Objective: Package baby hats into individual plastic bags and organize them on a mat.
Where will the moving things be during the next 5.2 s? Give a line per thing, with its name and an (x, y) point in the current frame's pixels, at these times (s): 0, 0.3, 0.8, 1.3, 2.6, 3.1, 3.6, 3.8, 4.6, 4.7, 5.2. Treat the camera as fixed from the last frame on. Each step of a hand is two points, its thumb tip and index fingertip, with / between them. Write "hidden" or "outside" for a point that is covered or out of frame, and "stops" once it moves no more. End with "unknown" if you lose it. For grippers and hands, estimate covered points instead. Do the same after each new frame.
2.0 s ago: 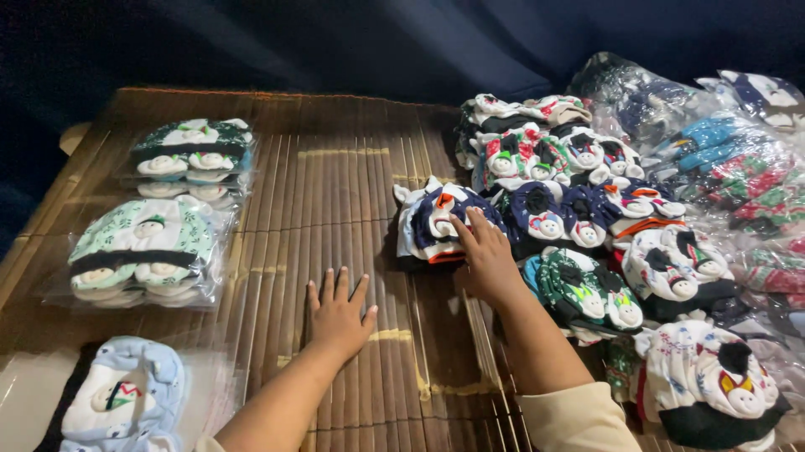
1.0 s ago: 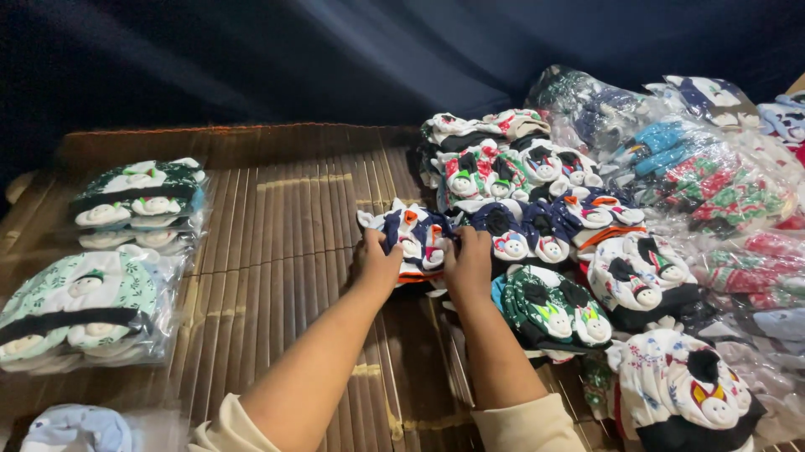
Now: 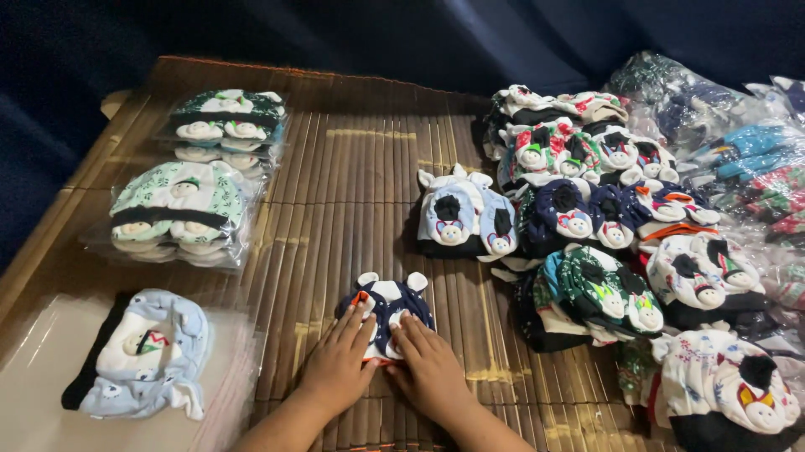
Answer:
navy and white baby hat with orange trim: (387, 319) (387, 325) (387, 323) (387, 323) (399, 313) (404, 306) (407, 306) (408, 307) (404, 294) (413, 301) (417, 307)
navy baby bootie with orange lining: (358, 314) (354, 320) (317, 304) (311, 299) (321, 304) (321, 304) (321, 304) (321, 304) (321, 304) (321, 304) (330, 293)
navy baby bootie with orange lining: (405, 321) (402, 326) (452, 311) (449, 310) (435, 328) (409, 348) (422, 351) (421, 358) (425, 351) stops
left hand: (378, 361)/(372, 317) (349, 347)/(347, 328) (333, 341)/(329, 320) (334, 332)/(329, 310) (384, 335)/(392, 313) (386, 335)/(397, 309) (401, 340)/(415, 315) (403, 345)/(413, 317) (406, 336)/(408, 305) (377, 310)/(353, 297) (419, 322)/(414, 304)
right hand: (390, 368)/(396, 325) (424, 355)/(409, 326) (457, 351)/(451, 318) (450, 352)/(446, 316) (447, 361)/(440, 333) (403, 381)/(398, 349) (420, 372)/(418, 344) (422, 370)/(428, 351) (375, 339)/(376, 307) (348, 339)/(346, 305) (336, 312)/(332, 294)

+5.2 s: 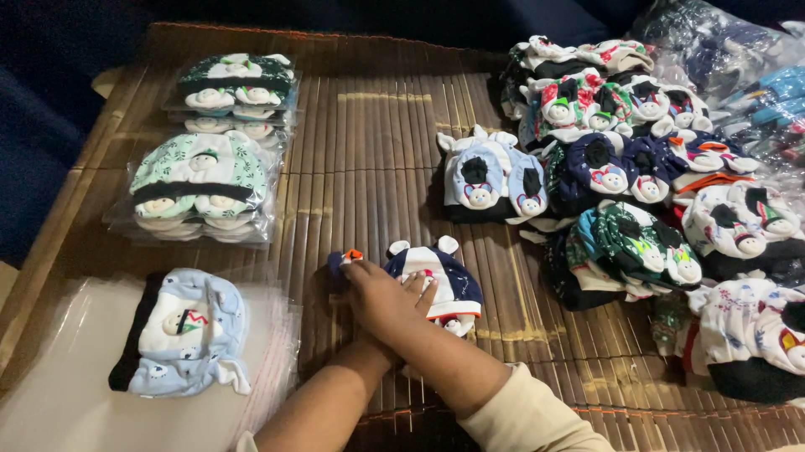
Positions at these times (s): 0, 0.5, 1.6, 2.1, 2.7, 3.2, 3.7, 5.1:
navy and white baby hat with orange trim: (434, 279) (417, 272) (419, 271) (419, 276) (417, 275) (415, 277) stops
navy baby bootie with orange lining: (345, 269) (460, 273) (408, 301) (405, 307) (401, 314) (405, 323) stops
navy baby bootie with orange lining: (458, 324) (458, 324) (458, 324) (458, 324) (458, 324) (435, 328) (443, 325) (429, 327)
left hand: (438, 294)/(430, 276) (416, 319)/(415, 304) (398, 291)/(400, 281) (400, 306)/(404, 294) (382, 314)/(391, 299) (384, 323)/(394, 309) (389, 320)/(394, 311) (407, 298)/(403, 260)
right hand: (352, 288)/(346, 270) (487, 270)/(483, 271) (405, 327)/(404, 304) (385, 343)/(395, 316) (410, 333)/(402, 308) (442, 326)/(434, 312) (455, 319)/(454, 308) (418, 292)/(416, 262)

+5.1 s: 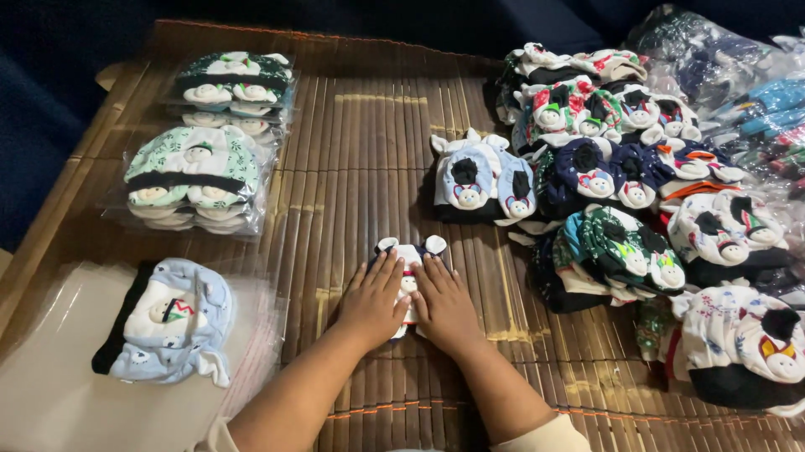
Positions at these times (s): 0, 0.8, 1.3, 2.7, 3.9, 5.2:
navy and white baby hat with orange trim: (407, 282) (404, 283) (404, 283) (405, 283) (469, 303) (462, 295)
navy baby bootie with orange lining: (398, 329) (381, 330) (381, 330) (381, 330) (482, 350) hidden
navy baby bootie with orange lining: (424, 329) (428, 328) (431, 328) (431, 328) (516, 336) hidden
clear plastic bag: hidden (168, 369) (173, 374) (314, 337) (353, 315) (343, 318)
left hand: (404, 300)/(401, 262) (244, 372)/(226, 320) (241, 358)/(242, 320) (330, 337)/(311, 300) (430, 333)/(417, 300) (404, 392)/(386, 348)
right hand: (414, 294)/(414, 265) (373, 317)/(369, 282) (262, 357)/(245, 317) (445, 280)/(461, 265) (480, 306)/(509, 287) (448, 356)/(437, 331)

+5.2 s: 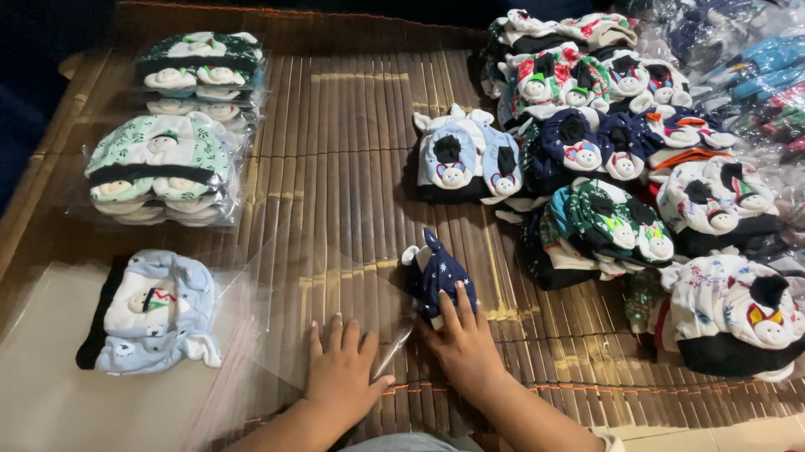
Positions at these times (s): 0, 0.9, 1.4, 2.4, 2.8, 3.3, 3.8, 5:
navy and white baby hat with orange trim: (443, 279) (436, 283) (446, 277) (431, 329) (432, 310) (418, 322) (419, 322) (402, 312)
clear plastic bag: (324, 308) (310, 300) (319, 288) (351, 260) (342, 264) (347, 272) (353, 266) (361, 265)
left hand: (389, 379)/(369, 336) (347, 363)/(366, 335) (356, 338)/(366, 314) (384, 321)/(399, 301) (382, 322)/(384, 272) (391, 313)/(403, 279) (406, 329)/(420, 287) (425, 330)/(443, 295)
right hand: (431, 341)/(419, 316) (444, 343)/(427, 322) (459, 324)/(470, 291) (475, 375)/(447, 355) (466, 357)/(439, 331) (451, 369)/(435, 317) (450, 366)/(435, 320) (435, 361)/(426, 327)

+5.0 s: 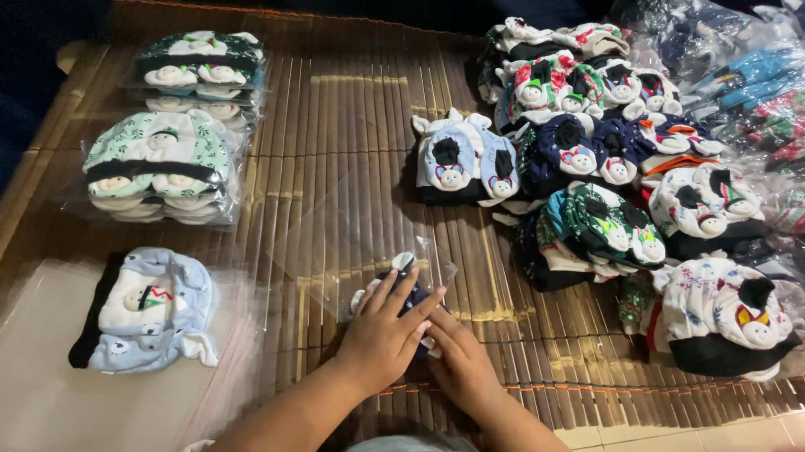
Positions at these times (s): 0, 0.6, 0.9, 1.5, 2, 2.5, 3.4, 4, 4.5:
navy and white baby hat with orange trim: (402, 308) (405, 298) (399, 291) (401, 271) (388, 251) (385, 259) (378, 251) (369, 250) (370, 250)
clear plastic bag: (361, 261) (374, 267) (369, 262) (385, 264) (390, 268) (389, 271) (383, 272) (378, 271) (384, 279)
left hand: (424, 326)/(442, 291) (425, 339)/(433, 291) (419, 336)/(423, 286) (439, 340)/(457, 293) (443, 355)/(465, 309) (433, 350)/(454, 306) (429, 351)/(452, 315) (420, 360)/(440, 312) (326, 286)/(303, 263)
right hand: (432, 357)/(425, 322) (430, 346)/(441, 309) (419, 342)/(440, 294) (435, 346)/(446, 315) (436, 348)/(441, 313) (419, 334)/(414, 293) (376, 296)/(372, 274) (382, 313)/(379, 280) (493, 311)/(482, 285)

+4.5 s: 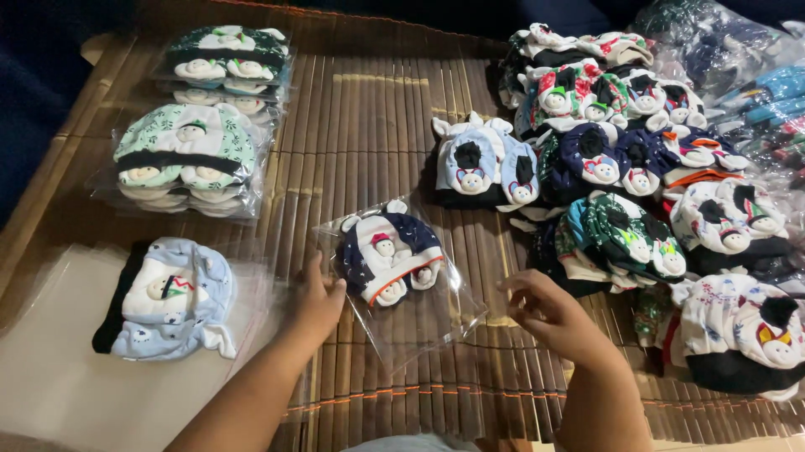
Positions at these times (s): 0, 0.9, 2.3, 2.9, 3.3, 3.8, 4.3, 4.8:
navy and white baby hat with orange trim: (387, 250) (389, 250) (388, 253) (399, 261) (407, 264) (403, 265) (406, 265) (410, 270)
navy baby bootie with orange lining: (390, 293) (380, 291) (373, 297) (382, 303) (392, 311) stops
navy baby bootie with orange lining: (425, 275) (418, 281) (413, 294) (423, 304) (431, 312) (425, 317) (428, 315) (433, 318)
clear plastic bag: (400, 279) (394, 280) (393, 289) (401, 296) (407, 302) (403, 306) (407, 306) (411, 308)
left hand: (343, 283)/(321, 258) (335, 277)/(323, 244) (329, 286)/(317, 259) (334, 289)/(336, 258) (393, 260)/(392, 224) (397, 274)/(398, 231) (399, 271)/(399, 229) (391, 333)/(408, 267)
right hand: (510, 317)/(501, 290) (474, 337)/(460, 311) (444, 278)/(443, 283) (459, 290)/(463, 292) (420, 250)/(424, 231) (405, 268)/(407, 233) (406, 267)/(410, 231) (440, 336)/(427, 275)

